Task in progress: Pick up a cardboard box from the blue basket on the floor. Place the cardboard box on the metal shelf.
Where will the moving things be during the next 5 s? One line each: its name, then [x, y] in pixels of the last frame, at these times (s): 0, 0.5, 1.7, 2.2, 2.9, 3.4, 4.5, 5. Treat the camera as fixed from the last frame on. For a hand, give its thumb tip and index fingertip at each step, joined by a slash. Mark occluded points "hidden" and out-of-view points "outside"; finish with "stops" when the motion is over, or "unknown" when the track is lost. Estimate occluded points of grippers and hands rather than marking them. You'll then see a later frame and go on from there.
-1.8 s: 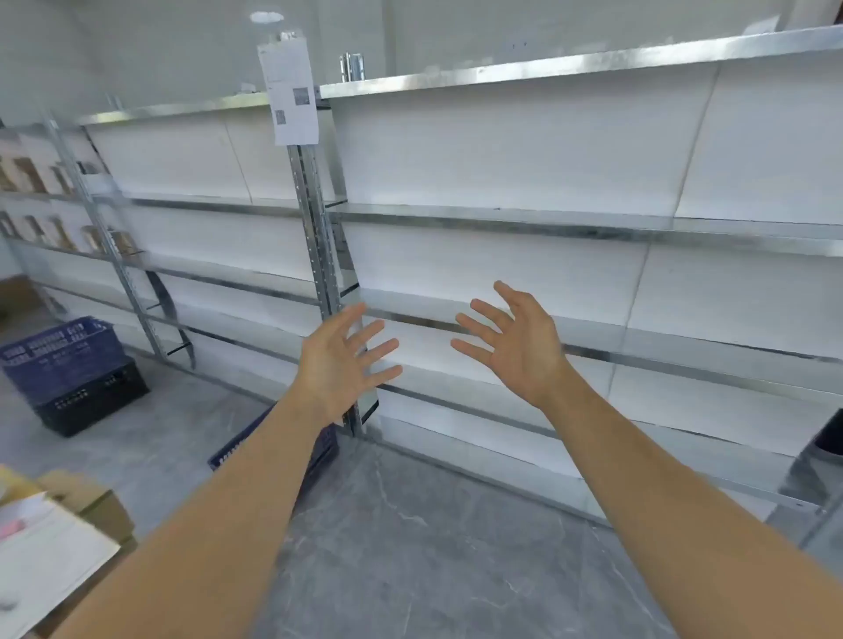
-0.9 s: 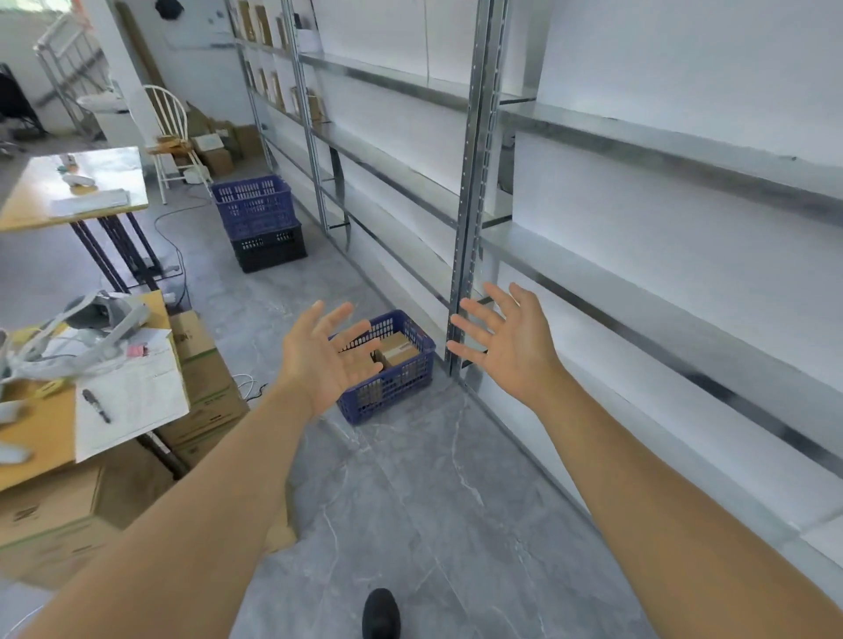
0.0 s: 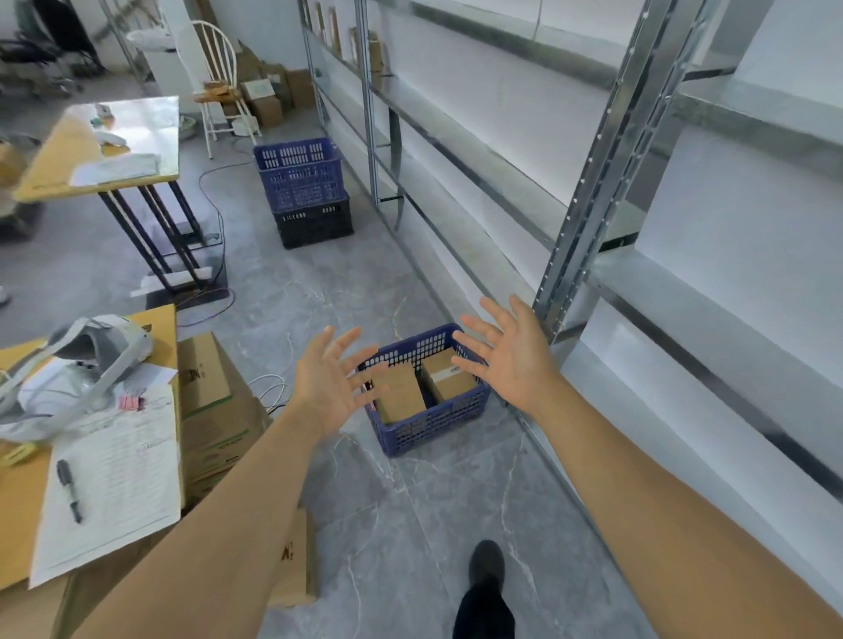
cardboard box with red-printed tape, marked 7786 and 泰安: [399, 393] [399, 393] [399, 393] [399, 393] [397, 389] [400, 390] [408, 312] [393, 273]
left hand: [335, 330]/[365, 331] [370, 276]/[389, 283] [359, 307]/[368, 314] [379, 354]/[387, 352] [378, 375]/[374, 393] [380, 381]/[377, 396] [376, 322]/[386, 303] [395, 260]/[348, 242]
right hand: [506, 297]/[480, 301] [493, 231]/[472, 243] [424, 276]/[415, 286] [421, 339]/[415, 346] [416, 369]/[418, 378] [418, 371]/[415, 381] [434, 306]/[432, 297] [435, 276]/[431, 252]

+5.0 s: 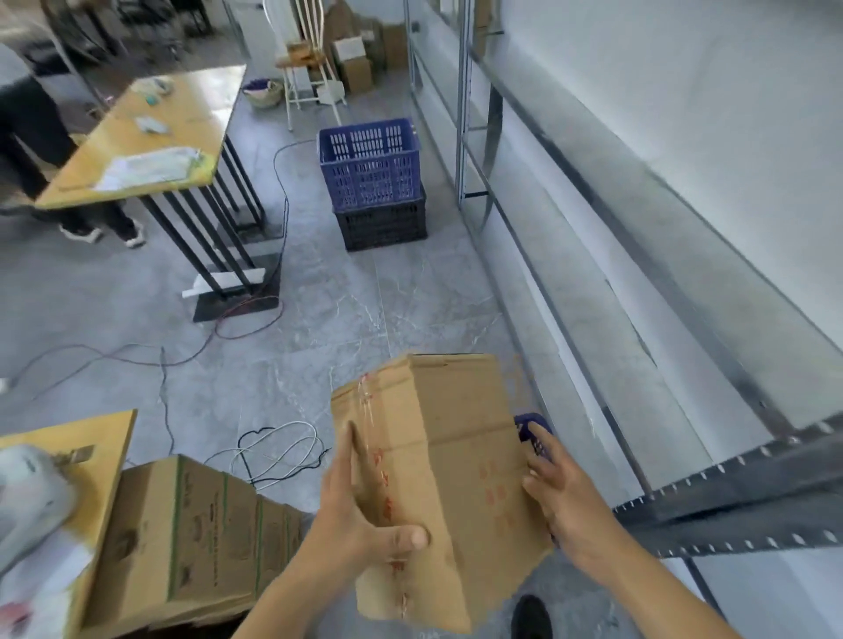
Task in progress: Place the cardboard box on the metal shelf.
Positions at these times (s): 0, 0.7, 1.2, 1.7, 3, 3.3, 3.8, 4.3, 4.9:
cardboard box with red-printed tape, marked 7786 and 泰安: [441, 487] [415, 472] [446, 439] [414, 478] [422, 477] [416, 462] [436, 504] [419, 477] [457, 456]
left hand: [437, 547]/[359, 420] [362, 500]/[337, 430] [372, 478]/[364, 421] [375, 543]/[340, 469] [329, 501]/[309, 443] [309, 461]/[295, 419] [313, 497]/[307, 442] [319, 460]/[302, 410] [392, 495]/[335, 401]
right hand: [526, 482]/[524, 429] [477, 456]/[455, 440] [515, 438]/[498, 412] [519, 457]/[489, 413] [525, 448]/[536, 425] [517, 479]/[504, 421] [547, 431]/[576, 347] [533, 499]/[544, 485] [559, 472]/[523, 440]

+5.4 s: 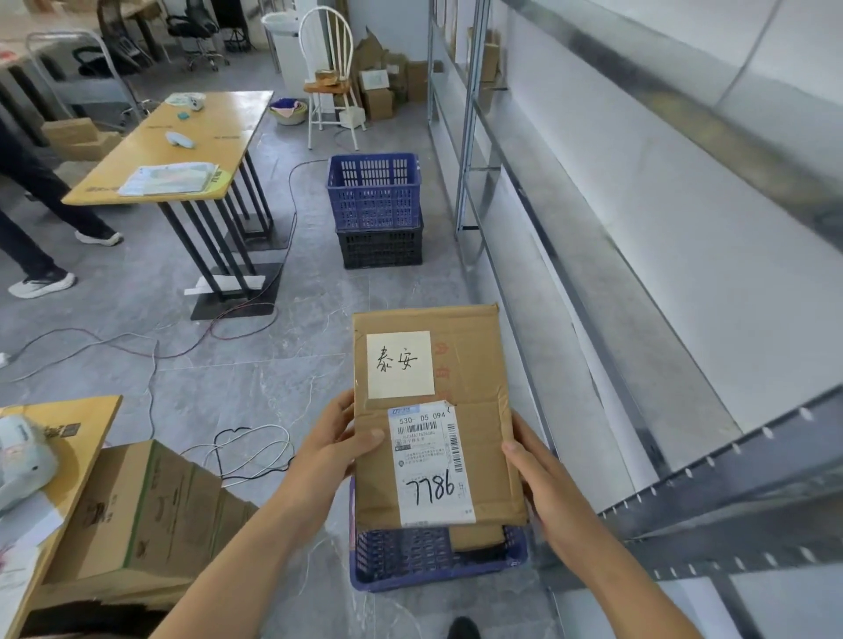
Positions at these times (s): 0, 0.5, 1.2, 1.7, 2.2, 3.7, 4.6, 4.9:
cardboard box with red-printed tape, marked 7786 and 泰安: [436, 416] [496, 422] outside hidden hidden hidden hidden hidden
left hand: [380, 435]/[375, 392] [417, 419]/[428, 379] outside unknown
right hand: [500, 443]/[492, 407] [535, 483]/[559, 441] unknown

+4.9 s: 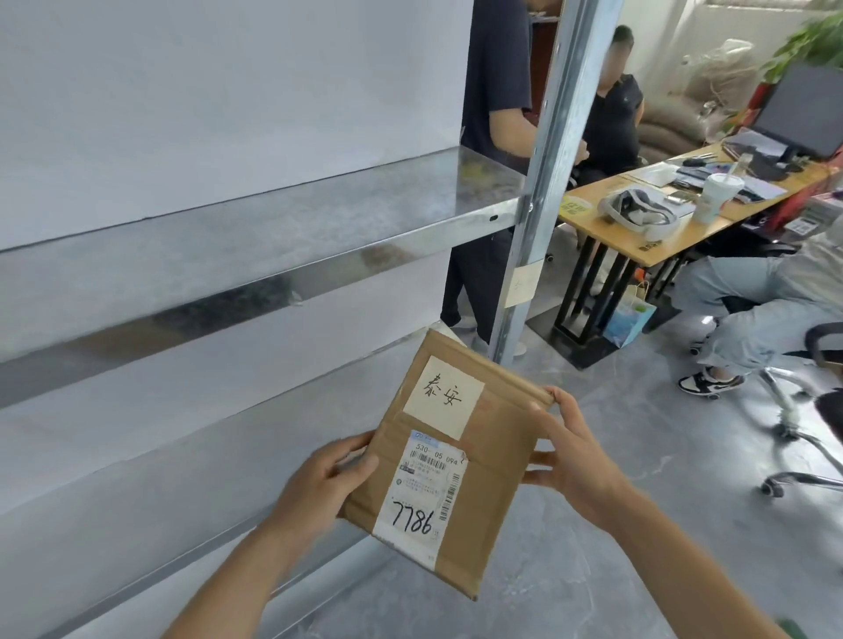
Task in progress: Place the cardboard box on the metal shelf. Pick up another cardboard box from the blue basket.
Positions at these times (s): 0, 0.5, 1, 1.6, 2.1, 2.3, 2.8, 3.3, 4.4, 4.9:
cardboard box with red-printed tape, marked 7786 and 泰安: [445, 458] [420, 391] [411, 380] [402, 369] [395, 363] [395, 363] [395, 363] hidden hidden hidden
left hand: [380, 451]/[385, 433] [347, 383]/[340, 381] [356, 358]/[347, 354] [351, 344]/[353, 346] [295, 361]/[295, 361] [217, 417]/[237, 402] unknown
right hand: [530, 402]/[527, 392] [500, 367]/[496, 358] [482, 356]/[498, 350] [473, 348]/[477, 356] [484, 305]/[468, 308] [406, 309]/[380, 316] outside unknown

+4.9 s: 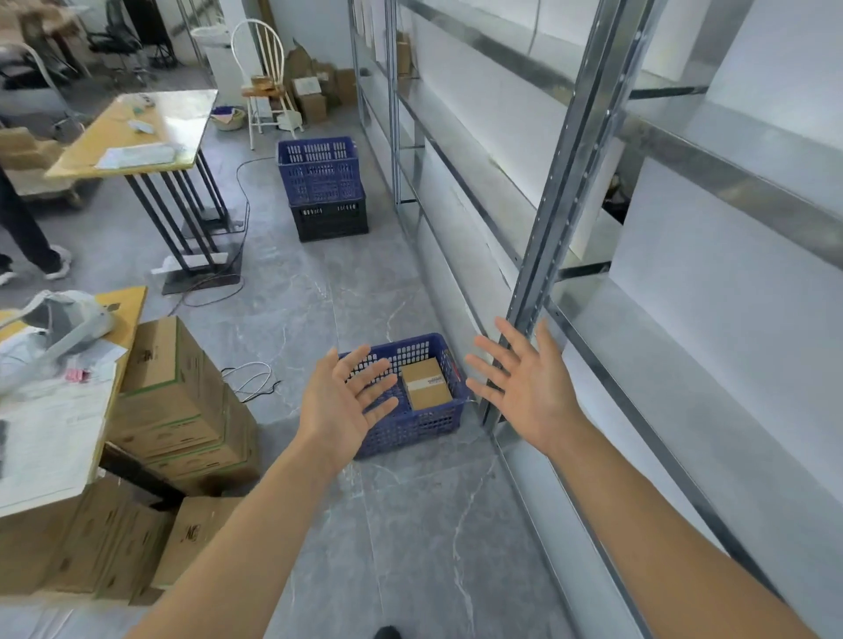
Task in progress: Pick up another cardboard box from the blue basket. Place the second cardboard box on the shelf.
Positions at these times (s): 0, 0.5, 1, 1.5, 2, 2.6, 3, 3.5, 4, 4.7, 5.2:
cardboard box with white tape strip and 济南 note: [425, 385] [425, 385] [425, 385] [425, 385] [425, 385] [425, 381] [428, 393] [407, 368] [381, 289] [366, 229] [370, 208]
left hand: [341, 353]/[373, 349] [331, 283]/[356, 287] [354, 228]/[372, 235] [362, 245]/[375, 251] [373, 303]/[380, 311] [394, 363]/[394, 373] [407, 374]/[409, 384] [380, 350]/[387, 350] [338, 287]/[350, 271] [354, 194]/[338, 203] [329, 184]/[332, 168]
right hand: [534, 320]/[494, 319] [483, 257]/[459, 264] [466, 207]/[446, 218] [451, 231]/[444, 243] [436, 295]/[434, 303] [433, 354]/[430, 361] [433, 360]/[438, 371] [420, 336]/[412, 342] [402, 247]/[390, 253] [390, 198]/[396, 192] [389, 174]/[378, 186]

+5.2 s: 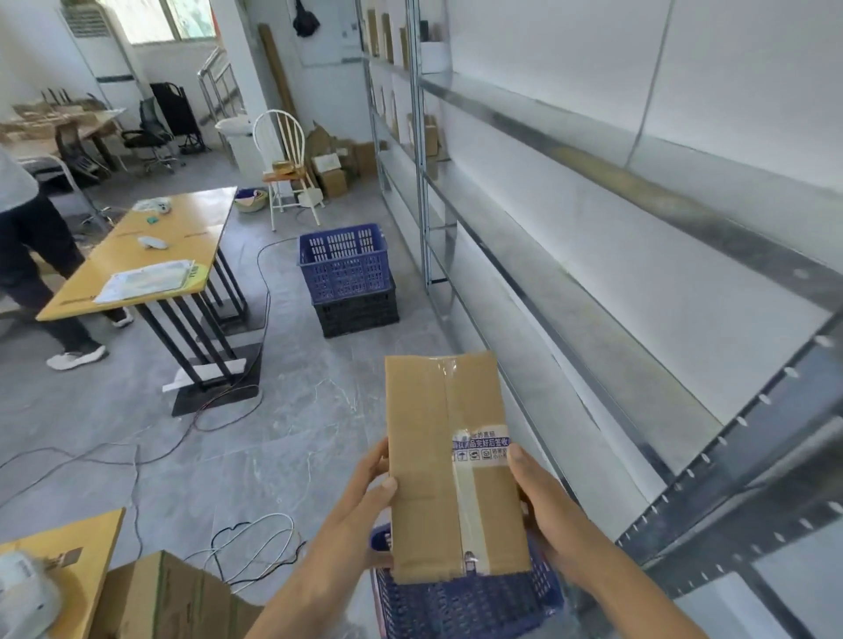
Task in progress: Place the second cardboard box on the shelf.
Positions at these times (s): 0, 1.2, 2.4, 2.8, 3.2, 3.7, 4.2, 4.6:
cardboard box with white tape strip and 济南 note: [454, 464] [429, 489] [417, 460] [406, 474] [408, 448] [436, 477] [569, 445] [725, 489]
left hand: [392, 470]/[395, 430] [385, 537]/[356, 453] [334, 477]/[321, 422] [324, 469]/[326, 414] [351, 422]/[332, 381] [384, 454]/[361, 401] [502, 420]/[480, 388] [628, 449]/[612, 409]
right hand: [499, 443]/[472, 441] [507, 498]/[500, 442] [503, 423]/[493, 434] [502, 412]/[485, 409] [473, 453]/[461, 421] [493, 472]/[481, 429] [626, 451]/[611, 396] [812, 537]/[802, 458]

